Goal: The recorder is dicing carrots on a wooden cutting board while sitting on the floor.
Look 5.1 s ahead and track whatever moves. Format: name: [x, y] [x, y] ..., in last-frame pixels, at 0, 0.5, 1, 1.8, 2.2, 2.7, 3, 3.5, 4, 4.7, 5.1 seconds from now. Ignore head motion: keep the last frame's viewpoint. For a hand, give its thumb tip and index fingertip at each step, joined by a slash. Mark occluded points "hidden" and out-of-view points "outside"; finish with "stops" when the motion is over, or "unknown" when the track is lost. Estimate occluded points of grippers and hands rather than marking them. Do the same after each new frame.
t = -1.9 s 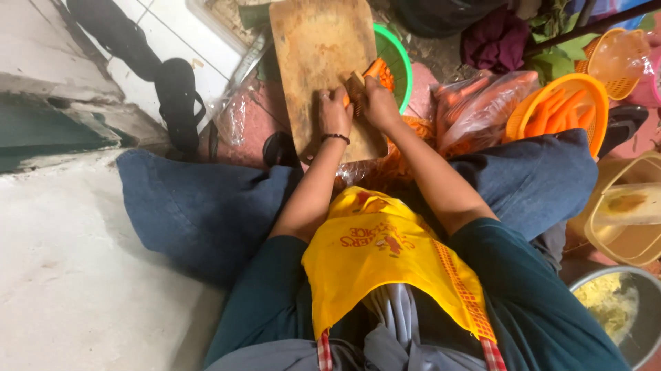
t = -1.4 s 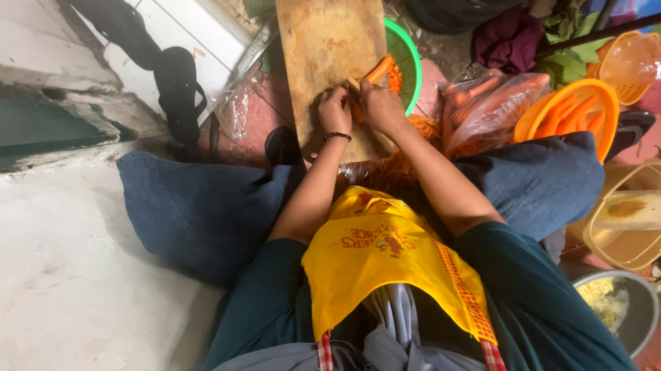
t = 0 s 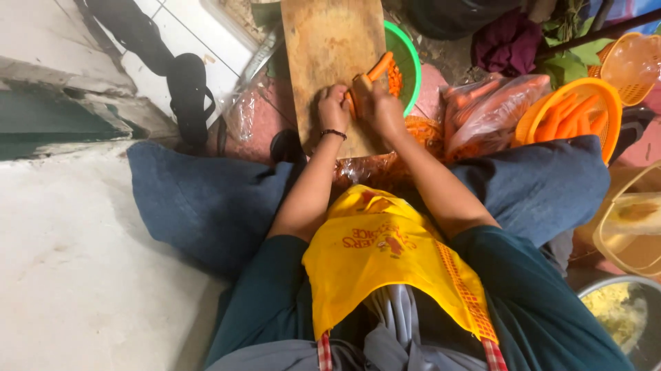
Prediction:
crinkle cutter with wooden handle: [360, 91] [375, 91] [377, 92] [373, 92] [380, 90] [373, 93] [371, 92] [368, 95] [377, 90] [377, 88] [365, 106]
short carrot piece: [350, 102] [354, 107] [362, 108] [362, 107] hidden hidden hidden hidden [366, 100] hidden hidden
left hand: [345, 100]/[345, 90] [342, 105]/[350, 98] [358, 119]/[360, 102] [361, 114]/[363, 97] [372, 111]/[373, 91] [367, 109]/[368, 100] [366, 106]/[368, 99] [362, 109]/[362, 105] [368, 100]/[366, 94] [368, 97]/[367, 92] [340, 76]/[347, 70]
right hand: [365, 99]/[373, 89] [384, 99]/[387, 94] [383, 102]/[387, 98] [382, 104]/[383, 97] [388, 102]/[391, 95] [376, 107]/[383, 94] [374, 107]/[382, 99] [380, 112]/[380, 101] [384, 100]/[390, 96] [381, 101]/[388, 94] [371, 117]/[373, 109]

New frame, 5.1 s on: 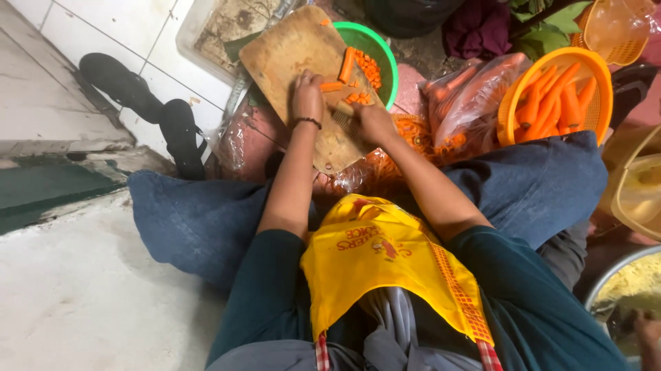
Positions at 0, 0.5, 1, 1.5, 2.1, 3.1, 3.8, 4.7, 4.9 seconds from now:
crinkle cutter with wooden handle: [345, 113] [352, 92] [337, 91] [340, 90] [333, 92] [362, 101] [351, 96] [346, 90] [346, 88]
thick carrot piece: [329, 87] [339, 106] [343, 111] [338, 106] hidden [337, 107] stops
left hand: [318, 88]/[324, 81] [338, 104]/[332, 94] [335, 108]/[334, 99] [337, 105]/[331, 98] [329, 106]/[330, 98] [334, 116]/[329, 101] [341, 120]/[342, 103] [339, 112]/[340, 99] [340, 112]/[341, 100]
right hand: [353, 123]/[354, 115] [355, 99]/[361, 91] [344, 97]/[348, 88] [344, 100]/[352, 93] [342, 103]/[343, 92] [366, 107]/[371, 102] [357, 104]/[361, 99] stops

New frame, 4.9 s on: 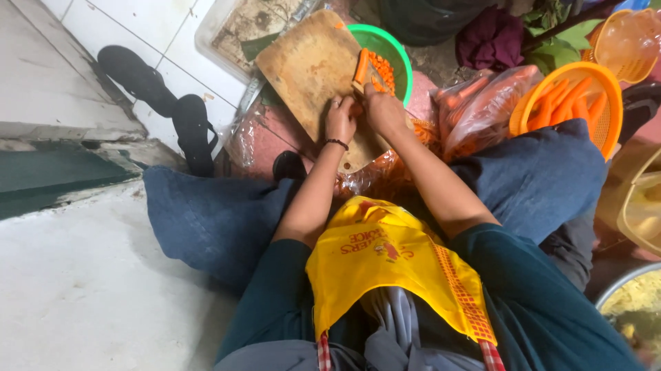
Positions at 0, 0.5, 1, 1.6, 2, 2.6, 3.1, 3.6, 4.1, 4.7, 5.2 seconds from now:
wooden cutting board: [328, 90] [328, 90] [328, 90] [328, 90] [328, 90] [339, 88] [328, 89] [330, 96] [330, 99] [358, 101] [369, 111]
crinkle cutter with wooden handle: [358, 90] [359, 87] [353, 92] [351, 99] [359, 99] [375, 92] [376, 84] [383, 82] [404, 71] [420, 56] [440, 80]
slender carrot piece: [362, 66] [362, 66] [362, 66] [362, 66] [362, 66] [302, 79] [294, 96] [294, 95] [293, 97] [324, 95] [332, 94]
left hand: [351, 114]/[353, 102] [352, 113]/[351, 104] [348, 112]/[350, 106] [346, 112]/[348, 108] [346, 99]/[342, 95] [306, 87]/[300, 73] [298, 103]/[285, 96] [296, 104]/[287, 94] [297, 106]/[287, 95] [327, 104]/[318, 91] [335, 103]/[328, 92]
right hand: [368, 103]/[372, 96] [364, 103]/[370, 94] [364, 103]/[366, 95] [361, 104]/[364, 95] [373, 106]/[373, 87] [387, 94]/[387, 87] [375, 87]/[379, 77] [380, 88]/[394, 83] [402, 78]/[409, 74] [417, 57]/[433, 54] [430, 92]/[444, 85]

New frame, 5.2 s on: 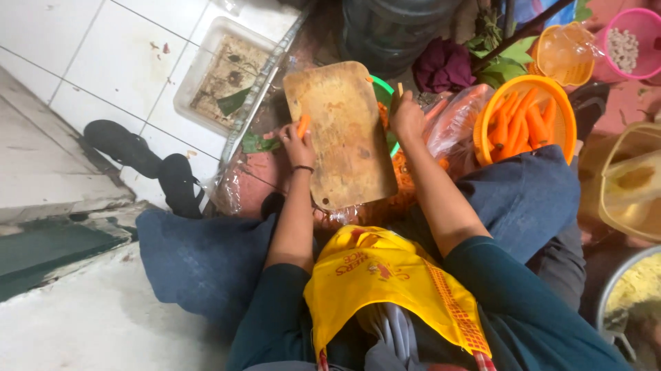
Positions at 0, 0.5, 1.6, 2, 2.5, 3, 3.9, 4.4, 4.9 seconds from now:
wooden cutting board: [340, 135] [333, 136] [318, 120] stops
crinkle cutter with wooden handle: [398, 98] [385, 89] [338, 122] [336, 121] [340, 121] [332, 120] [343, 122] [331, 119] [332, 121]
slender carrot piece: [303, 125] [295, 128] [332, 125] [336, 132] [329, 125] [326, 127] stops
left hand: [308, 133]/[299, 124] [296, 130]/[290, 122] [334, 129]/[329, 121] [334, 130]/[330, 123] [334, 128]/[328, 121] [327, 130]/[326, 124] stops
right hand: [391, 110]/[402, 102] [386, 93]/[394, 85] [339, 125]/[348, 119] [339, 124]/[347, 117] [341, 127]/[348, 119] [338, 128]/[343, 120] [342, 119]/[353, 118] [332, 124]/[342, 117] [332, 129]/[341, 121]

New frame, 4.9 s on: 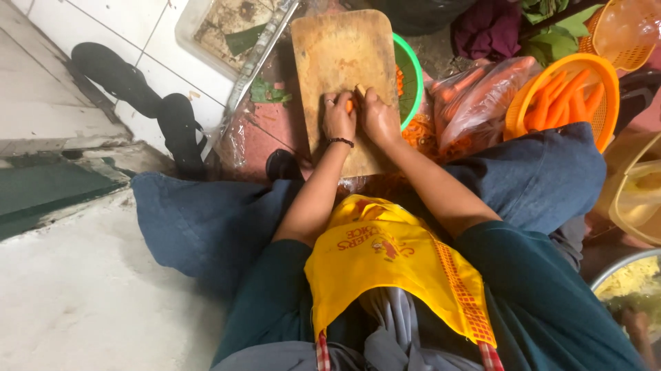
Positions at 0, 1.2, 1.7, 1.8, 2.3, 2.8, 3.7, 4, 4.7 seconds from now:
crinkle cutter with wooden handle: [360, 94] [365, 87] [366, 90] [368, 87] [368, 88] [364, 91] [355, 91] [357, 94] [397, 83]
slender carrot piece: [349, 105] [360, 104] [362, 107] [361, 105] [360, 106] [357, 107] [352, 110] [351, 111] hidden
left hand: [351, 108]/[350, 93] [355, 112]/[359, 94] [356, 112]/[360, 96] [358, 112]/[360, 97] [356, 114]/[357, 102] [354, 112]/[353, 105] [347, 111]/[351, 105] [342, 108]/[344, 103] [312, 105]/[298, 105]
right hand: [358, 104]/[370, 96] [378, 96]/[378, 90] [377, 99]/[379, 93] [377, 98]/[379, 91] [376, 100]/[378, 94] [369, 99]/[375, 95] [364, 101]/[369, 92] [359, 104]/[366, 98] [402, 86]/[414, 78]

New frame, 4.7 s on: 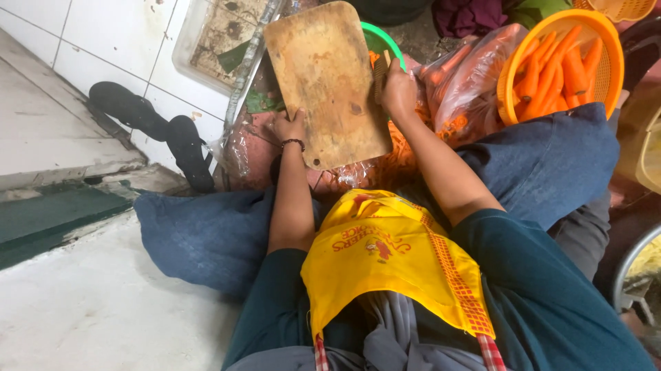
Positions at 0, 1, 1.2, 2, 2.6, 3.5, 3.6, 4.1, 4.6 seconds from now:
wooden cutting board: [327, 86] [299, 95] [300, 97] [298, 89] stops
crinkle cutter with wooden handle: [382, 74] [327, 130] stops
peeled carrot: hidden hidden hidden [360, 63] [320, 52] [307, 75] stops
peeled carrot: hidden hidden hidden [357, 69] [318, 56] [296, 82] stops
left hand: [303, 109]/[291, 111] [270, 116]/[263, 116] [273, 116]/[264, 116] [272, 111]/[267, 118] [275, 111]/[267, 113] stops
right hand: [384, 77]/[395, 67] [348, 92]/[338, 77] [340, 103]/[331, 83] [351, 69]/[361, 48] [317, 62]/[323, 38] [315, 56]/[311, 50] [335, 50]/[331, 45] [356, 114]/[356, 103] [358, 97]/[360, 83]

